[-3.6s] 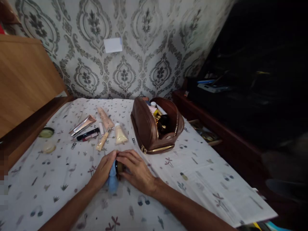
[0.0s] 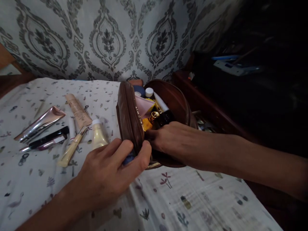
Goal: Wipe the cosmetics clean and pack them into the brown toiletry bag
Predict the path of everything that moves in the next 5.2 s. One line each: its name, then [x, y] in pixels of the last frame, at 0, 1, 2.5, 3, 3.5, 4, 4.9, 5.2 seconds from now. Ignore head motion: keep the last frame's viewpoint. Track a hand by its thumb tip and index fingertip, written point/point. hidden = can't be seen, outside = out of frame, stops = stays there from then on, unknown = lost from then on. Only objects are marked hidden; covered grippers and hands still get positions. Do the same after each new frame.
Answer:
blue cleaning cloth: [128, 158] [128, 159] [76, 148] hidden hidden hidden [72, 208] [62, 215]
pink lip gloss tube: [50, 142] [50, 142] [50, 142] hidden hidden hidden [101, 173] [99, 177]
left hand: [136, 154]/[147, 144] [134, 155]/[149, 143] [84, 154]/[86, 146] [53, 142]/[57, 136] [55, 143]/[56, 140] [52, 142]/[51, 141] [77, 188]/[82, 174] [59, 197]/[72, 174]

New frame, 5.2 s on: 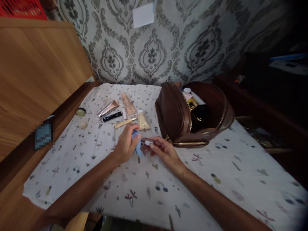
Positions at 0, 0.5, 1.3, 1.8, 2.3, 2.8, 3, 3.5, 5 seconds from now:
blue cleaning cloth: [138, 144] [134, 149] [134, 145] [144, 147] [136, 148] [136, 149] [142, 148] [136, 147] [134, 137]
pink lip gloss tube: [147, 142] [147, 141] [149, 138] [154, 143] [149, 141] [149, 139] [152, 144] [148, 141] [146, 141]
left hand: [138, 133]/[141, 128] [139, 132]/[141, 135] [138, 143]/[136, 138] [146, 145]/[151, 142] [138, 141]/[140, 140] [136, 139]/[139, 138] [145, 144]/[147, 143] [137, 140]/[139, 141] [133, 140]/[134, 142]
right hand: [149, 144]/[146, 141] [151, 145]/[149, 141] [153, 142]/[153, 137] [151, 146]/[150, 139] [149, 148]/[150, 140] [151, 145]/[153, 135] [151, 148]/[151, 136] [150, 146]/[150, 141] [150, 145]/[151, 142]

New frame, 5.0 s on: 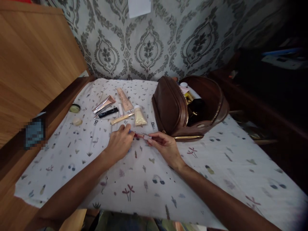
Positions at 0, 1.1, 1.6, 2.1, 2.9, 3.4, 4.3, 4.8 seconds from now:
blue cleaning cloth: [131, 133] hidden [127, 154] [126, 151] [138, 145] [138, 143] [141, 149] [141, 149]
pink lip gloss tube: [143, 137] [143, 138] [142, 139] [141, 142] [149, 140] [154, 139] [196, 87] hidden
left hand: [130, 136]/[131, 137] [129, 139]/[131, 142] [129, 139]/[132, 141] [131, 138]/[136, 141] [139, 136]/[147, 131] [136, 134]/[145, 130] [142, 138]/[148, 135] [143, 139]/[148, 136]
right hand: [147, 140]/[148, 137] [146, 141]/[146, 138] [145, 143]/[145, 139] [145, 147]/[141, 144] [149, 143]/[150, 139] [157, 142]/[156, 138] [200, 88]/[193, 89] [195, 93]/[193, 95]

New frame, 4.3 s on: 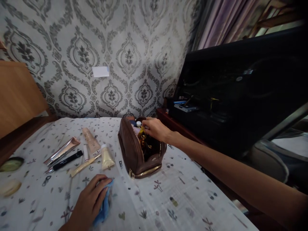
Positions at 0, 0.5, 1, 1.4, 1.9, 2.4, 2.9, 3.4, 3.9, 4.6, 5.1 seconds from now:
blue cleaning cloth: [104, 204] [105, 205] [101, 203] [78, 182] [66, 187] [80, 197] [78, 207] [79, 210] [100, 198] [70, 199] [96, 204]
slim beige tube with silver cap: [85, 166] [85, 166] [85, 166] [85, 166] [84, 168] [96, 187] [95, 193] [97, 194] [103, 191] [102, 183] [103, 191]
left hand: [106, 187]/[112, 180] [107, 188]/[113, 181] [103, 185]/[110, 179] [79, 169]/[83, 165] [75, 175]/[76, 172] [94, 189]/[95, 180] [94, 199]/[98, 194] [96, 202]/[99, 194] [107, 199]/[110, 188] [86, 187]/[80, 189] [107, 198]/[105, 194]
right hand: [146, 128]/[143, 129] [145, 131]/[144, 132] [139, 134]/[142, 138] [119, 170]/[128, 180] [109, 179]/[109, 170] [109, 181]/[111, 179] [107, 191]/[105, 185] [108, 187]/[111, 189] [105, 191]/[112, 196] [121, 171]/[122, 172] [111, 186]/[112, 182]

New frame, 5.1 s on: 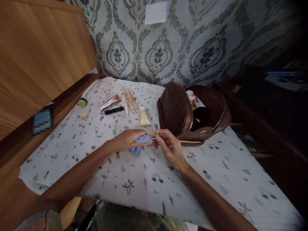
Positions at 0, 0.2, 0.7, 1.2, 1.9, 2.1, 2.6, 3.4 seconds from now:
blue cleaning cloth: [138, 144] [129, 140] [126, 131] [133, 138] [137, 140] [136, 145] [133, 145] [133, 149]
slim beige tube with silver cap: [149, 137] [150, 133] [149, 129] [147, 136] [157, 152] [155, 153] [154, 155] [155, 139]
left hand: [148, 144]/[145, 141] [141, 139]/[137, 139] [129, 126]/[136, 120] [144, 140]/[145, 139] [146, 130]/[147, 129] [149, 136]/[144, 139] [146, 135]/[145, 139] [148, 142]/[146, 138]
right hand: [157, 136]/[155, 134] [163, 132]/[161, 128] [160, 131]/[161, 130] [156, 135]/[157, 131] [148, 144]/[153, 148] [146, 150]/[152, 153] [146, 150]/[142, 140] [166, 138]/[164, 135]

